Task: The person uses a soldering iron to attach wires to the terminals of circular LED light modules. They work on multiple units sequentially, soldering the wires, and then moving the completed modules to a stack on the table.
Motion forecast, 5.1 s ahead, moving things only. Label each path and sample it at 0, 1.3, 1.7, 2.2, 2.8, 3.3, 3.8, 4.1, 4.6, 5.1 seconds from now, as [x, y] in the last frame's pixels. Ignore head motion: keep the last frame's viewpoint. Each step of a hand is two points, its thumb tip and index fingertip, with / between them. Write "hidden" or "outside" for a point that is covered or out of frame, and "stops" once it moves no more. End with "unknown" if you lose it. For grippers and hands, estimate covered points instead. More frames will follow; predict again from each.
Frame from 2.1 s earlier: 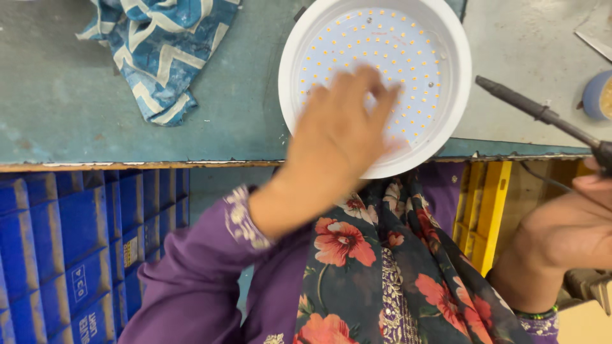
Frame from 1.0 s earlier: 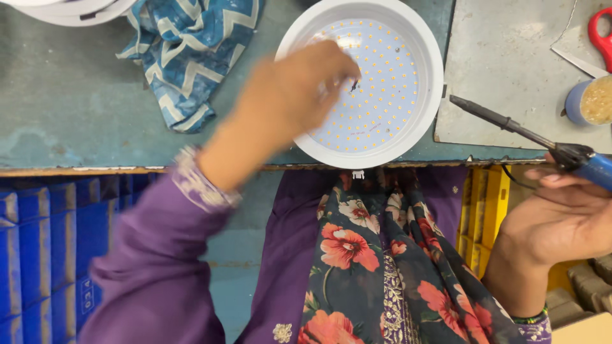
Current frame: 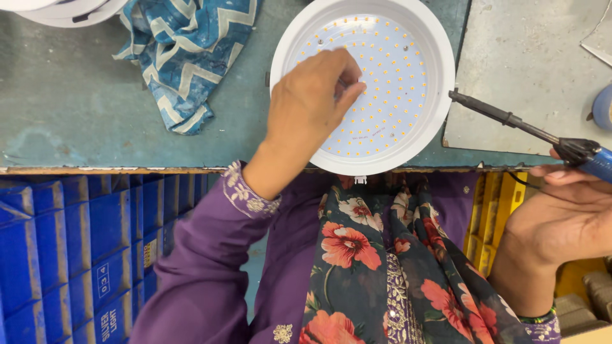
blue-handled soldering iron: [562, 145] [479, 130] [450, 132] [441, 132] [436, 132] [429, 148] [539, 133] [536, 66] [530, 35] outside
round white LED module: [362, 84] [339, 91] [334, 92] [332, 93] [329, 93] [325, 94] [319, 91] [274, 103] outside outside
left hand: [361, 85]/[351, 79] [338, 100]/[334, 88] [339, 106]/[333, 92] [338, 106]/[332, 94] [336, 104]/[330, 94] [335, 105]/[329, 95] [337, 102]/[335, 84] [312, 177]/[322, 162] outside outside
right hand: outside/[563, 178] [563, 180]/[526, 137] [529, 178]/[517, 136] [515, 174]/[507, 137] [506, 171]/[500, 137] [476, 188]/[492, 149] [610, 197]/[550, 181] [611, 157]/[555, 153] [589, 145]/[542, 144] outside

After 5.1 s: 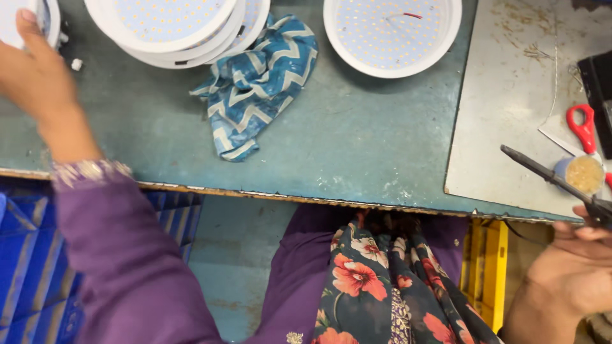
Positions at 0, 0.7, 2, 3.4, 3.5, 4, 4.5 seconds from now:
blue-handled soldering iron: [579, 195] [580, 213] [530, 187] [487, 159] [487, 158] [488, 162] [508, 183]
round white LED module: [23, 19] [106, 41] stops
round white LED module: [392, 19] [384, 104] [388, 148] [389, 149] [389, 150] [386, 151] [395, 159]
left hand: [27, 22]/[7, 9] [353, 175]/[368, 166] [344, 166]/[349, 132] [392, 157]/[392, 155] [387, 164]/[389, 152] [374, 154]/[377, 146] [371, 161]/[377, 146]
right hand: outside/[586, 244] outside/[577, 254] [575, 241]/[542, 212] [536, 194]/[496, 170] [534, 195]/[499, 171] [537, 195]/[500, 179] [562, 212]/[524, 208]

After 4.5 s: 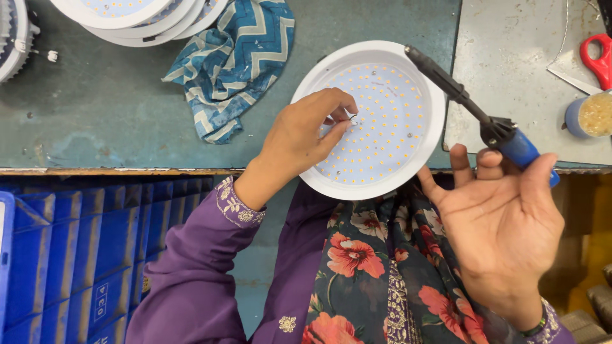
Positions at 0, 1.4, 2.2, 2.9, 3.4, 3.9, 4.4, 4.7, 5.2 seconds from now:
blue-handled soldering iron: [494, 129] [538, 168] [481, 193] [456, 185] [453, 185] [460, 189] [527, 174] [533, 173] [515, 165]
round white LED module: [367, 120] [376, 136] [373, 130] [368, 130] [367, 131] [370, 132] [364, 129] [375, 131] [367, 126]
left hand: [347, 126]/[349, 109] [366, 145]/[368, 137] [361, 155]/[366, 136] [361, 155]/[362, 137] [360, 151]/[360, 139] [361, 154]/[362, 139] [377, 210]/[385, 165] [322, 197]/[332, 190] [372, 136]/[366, 122]
right hand: [558, 153]/[511, 155] [605, 218]/[546, 196] [555, 241]/[541, 206] [497, 216]/[504, 191] [492, 214]/[500, 191] [505, 225]/[513, 198] [596, 223]/[526, 210] [607, 230]/[533, 213] [577, 218]/[555, 182]

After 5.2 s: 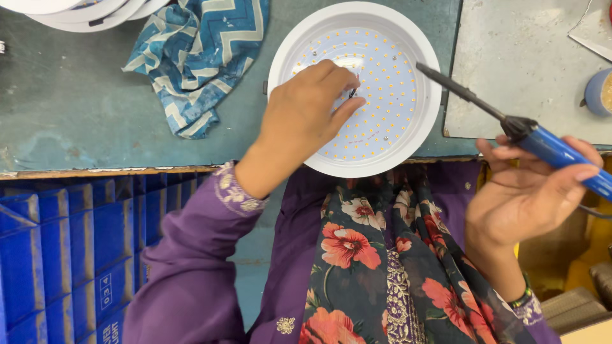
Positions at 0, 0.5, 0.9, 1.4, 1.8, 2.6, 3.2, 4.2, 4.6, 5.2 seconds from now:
blue-handled soldering iron: [518, 129] [464, 61] [496, 106] [484, 100] [505, 94] [535, 91] [505, 146] [460, 141] [456, 136] [457, 133]
round white LED module: [355, 90] [354, 96] [350, 116] [338, 116] [348, 103] [370, 81] [359, 78] [348, 85] [347, 87] [353, 87]
left hand: [361, 101]/[353, 86] [340, 108]/[343, 102] [341, 121]/[336, 112] [336, 129]/[330, 119] [351, 104]/[346, 94] [353, 102]/[359, 95] [353, 103]/[351, 97] [339, 103]/[347, 92] [344, 100]/[347, 92] [347, 91]/[348, 86]
right hand: [581, 186]/[560, 146] [529, 87]/[494, 66] [564, 135]/[516, 129] [535, 125]/[492, 114] [559, 125]/[510, 118] [585, 133]/[529, 128] [578, 188]/[542, 151] [528, 179]/[520, 148] [523, 170]/[515, 142] [520, 162]/[516, 137]

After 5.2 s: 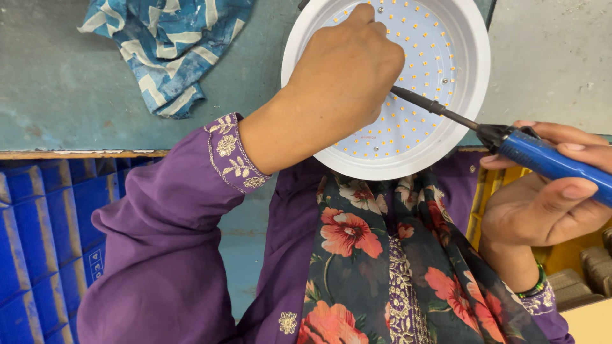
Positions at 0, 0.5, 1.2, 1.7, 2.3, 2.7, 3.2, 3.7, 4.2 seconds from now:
blue-handled soldering iron: [499, 139] [498, 138] [498, 142] [536, 154] [609, 29] [572, 41] [610, 105] outside outside
round white LED module: [385, 78] [390, 78] [392, 77] [394, 77] [324, 127] outside outside outside hidden
left hand: [368, 78]/[370, 71] [371, 76]/[375, 69] [371, 83]/[377, 69] [368, 80]/[374, 69] [330, 177]/[342, 174] outside outside outside outside
right hand: [582, 185]/[570, 149] [582, 186]/[572, 149] [570, 192]/[562, 156] outside outside outside/[594, 137] outside/[598, 163] outside outside

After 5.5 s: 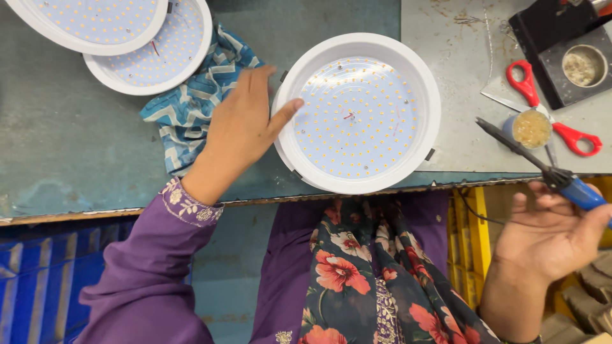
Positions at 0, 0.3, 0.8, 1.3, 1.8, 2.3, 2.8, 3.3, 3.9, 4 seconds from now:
blue-handled soldering iron: [557, 178] [546, 153] [479, 74] outside [552, 77] [539, 184] [492, 144] [449, 120] [468, 139] [461, 136]
round white LED module: [357, 112] [360, 119] [362, 84] outside [323, 95] [358, 141] [358, 141] [358, 144] stops
stack of round white LED modules: [350, 129] [355, 136] [358, 106] outside [360, 20] stops
left hand: [302, 99]/[271, 62] [311, 111]/[302, 85] [331, 147]/[275, 107] outside [271, 128]/[254, 96] [316, 152]/[305, 118] [347, 149]/[344, 139] [346, 143]/[342, 139] [341, 151]/[336, 146] [343, 149]/[339, 142]
right hand: [610, 225]/[562, 209] [601, 204]/[540, 191] [522, 107]/[479, 90] outside outside/[559, 104] [591, 221]/[555, 207] [539, 169]/[516, 153] [492, 136]/[460, 135] [511, 151]/[479, 152] [507, 149]/[473, 147]

